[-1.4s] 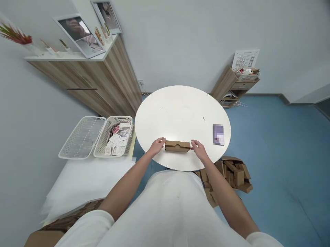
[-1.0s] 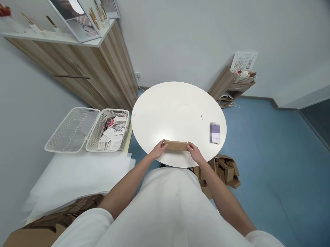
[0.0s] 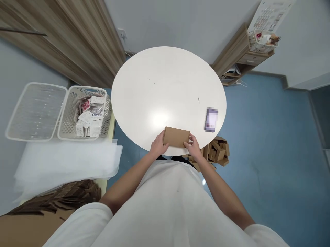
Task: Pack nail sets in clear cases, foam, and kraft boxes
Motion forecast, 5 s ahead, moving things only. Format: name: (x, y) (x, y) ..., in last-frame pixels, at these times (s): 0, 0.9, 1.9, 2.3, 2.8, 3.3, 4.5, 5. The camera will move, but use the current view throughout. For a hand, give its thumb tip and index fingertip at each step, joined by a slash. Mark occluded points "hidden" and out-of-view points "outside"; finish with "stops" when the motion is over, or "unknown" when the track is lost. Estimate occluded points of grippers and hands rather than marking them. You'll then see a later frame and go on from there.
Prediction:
small kraft cardboard box: (176, 137) (258, 172) hidden hidden hidden hidden hidden hidden
white card of brown press-on nails: hidden hidden hidden hidden hidden hidden (74, 123) (67, 133)
left hand: (169, 143)/(165, 130) (254, 173)/(251, 158) (180, 149)/(176, 140) (136, 157)/(134, 149) (86, 181)/(82, 172) (33, 170)/(54, 156) (56, 122)/(75, 121) (49, 130)/(62, 128)
right hand: (186, 143)/(190, 133) (259, 182)/(263, 182) (211, 146)/(220, 138) (162, 151)/(167, 137) (119, 156)/(120, 144) (77, 144)/(84, 133) (73, 125)/(76, 121) (63, 135)/(68, 127)

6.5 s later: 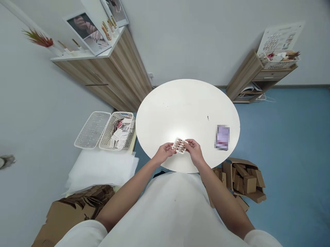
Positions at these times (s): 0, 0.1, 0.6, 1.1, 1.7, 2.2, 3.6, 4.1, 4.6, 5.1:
white card of brown press-on nails: (179, 145) (180, 143) (176, 143) (169, 141) (148, 139) (146, 139) (145, 131) stops
left hand: (176, 149)/(176, 145) (177, 147)/(177, 146) (172, 140)/(171, 140) (165, 137)/(166, 137) (143, 141)/(146, 136) (142, 144)/(143, 136) (142, 142)/(143, 134) (143, 145)/(142, 138) (142, 162)/(141, 157) (111, 183)/(109, 174)
right hand: (185, 143)/(185, 142) (186, 142)/(187, 142) (181, 148)/(184, 140) (172, 147)/(172, 136) (151, 143)/(150, 136) (148, 143)/(148, 136) (144, 143)/(146, 133) (150, 151)/(148, 143) (156, 158)/(152, 149) (126, 165)/(120, 159)

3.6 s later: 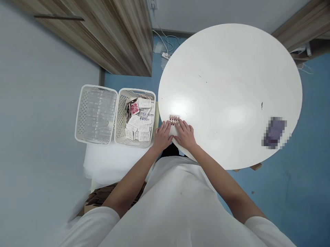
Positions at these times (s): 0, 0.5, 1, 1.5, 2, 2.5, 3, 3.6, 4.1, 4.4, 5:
clear hinged plastic case: hidden hidden hidden hidden hidden hidden (104, 132) (101, 130) (113, 180) (153, 193) (220, 179)
left hand: (173, 135)/(172, 124) (176, 140)/(173, 129) (181, 163)/(175, 153) (156, 195)/(146, 180) (131, 194)/(123, 180) (109, 148)/(101, 141) (111, 141)/(102, 134) (108, 141)/(97, 136) (114, 184)/(117, 174) (149, 198)/(142, 186) (208, 176)/(204, 164)
right hand: (175, 136)/(176, 123) (186, 148)/(182, 137) (197, 157)/(191, 148) (166, 170)/(155, 163) (142, 167)/(136, 160) (106, 136)/(104, 131) (106, 135)/(107, 130) (96, 131)/(100, 128) (112, 180)/(118, 174) (153, 202)/(156, 177) (230, 191)/(230, 174)

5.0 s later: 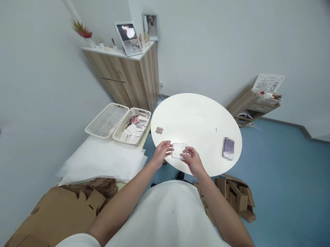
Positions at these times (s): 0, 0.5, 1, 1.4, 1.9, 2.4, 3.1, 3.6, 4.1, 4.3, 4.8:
clear hinged plastic case: (178, 150) (200, 142) (206, 149) (204, 147) (204, 147) (203, 146) (206, 147) (205, 148) (197, 147) stops
left hand: (170, 143)/(170, 143) (199, 145)/(196, 144) (205, 148)/(203, 148) (202, 148)/(199, 147) (202, 155)/(202, 141) (202, 155)/(197, 141) (206, 156)/(201, 143) (200, 153)/(197, 150) (194, 154)/(192, 151) (191, 154)/(191, 151) (189, 155)/(189, 149)
right hand: (183, 154)/(186, 149) (207, 146)/(205, 140) (210, 148)/(208, 141) (211, 147)/(210, 144) (210, 151)/(210, 143) (208, 154)/(207, 142) (212, 153)/(211, 144) (213, 143)/(208, 143) (204, 150)/(201, 148) (200, 151)/(199, 148) (199, 154)/(198, 150)

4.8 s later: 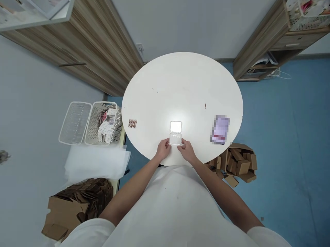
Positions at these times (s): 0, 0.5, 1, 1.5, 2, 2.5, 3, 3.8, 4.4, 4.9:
white card of brown press-on nails: (133, 123) (133, 123) (133, 123) (131, 124) (132, 125) (147, 132) (175, 138) (176, 137) (169, 142) (153, 153)
clear hinged plastic case: (176, 135) (177, 133) (176, 133) (176, 133) (176, 133) (176, 133) (176, 133) (176, 133) (171, 138) (156, 147)
left hand: (170, 146)/(171, 139) (170, 147)/(170, 138) (138, 140)/(138, 137) (132, 130)/(131, 119) (132, 130)/(132, 120) (145, 137)/(147, 125) (171, 144)/(174, 133) (171, 144)/(171, 131) (167, 140)/(166, 138) (149, 148)/(153, 145)
right hand: (179, 146)/(180, 138) (180, 145)/(182, 137) (155, 138)/(159, 128) (138, 130)/(140, 120) (138, 130)/(138, 121) (151, 138)/(154, 126) (179, 145)/(180, 133) (179, 144)/(181, 132) (173, 145)/(177, 137) (162, 154)/(167, 144)

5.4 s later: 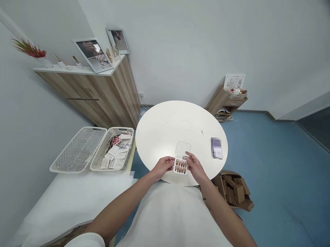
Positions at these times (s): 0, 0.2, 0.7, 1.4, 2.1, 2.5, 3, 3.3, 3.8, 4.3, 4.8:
white card of brown press-on nails: (181, 166) (181, 167) (184, 165) (197, 165) (207, 160) (199, 159) (173, 152) (153, 149) (144, 145) (143, 143) (143, 143)
clear hinged plastic case: (181, 162) (182, 163) (183, 164) (196, 164) (206, 159) (199, 159) (173, 152) (153, 149) (144, 145) (143, 143) (143, 143)
left hand: (176, 162)/(176, 162) (175, 162)/(176, 162) (177, 162)/(177, 161) (189, 161)/(189, 160) (204, 165)/(201, 162) (197, 164)/(192, 159) (170, 159)/(167, 151) (151, 154)/(148, 149) (144, 152)/(139, 147) (143, 150)/(138, 144) (145, 168)/(140, 163)
right hand: (188, 158)/(186, 153) (189, 159)/(186, 154) (193, 165)/(190, 159) (204, 166)/(202, 161) (213, 164)/(209, 158) (204, 161)/(201, 155) (178, 154)/(179, 151) (157, 153)/(160, 148) (145, 150)/(150, 145) (143, 149)/(150, 141) (151, 167)/(154, 155)

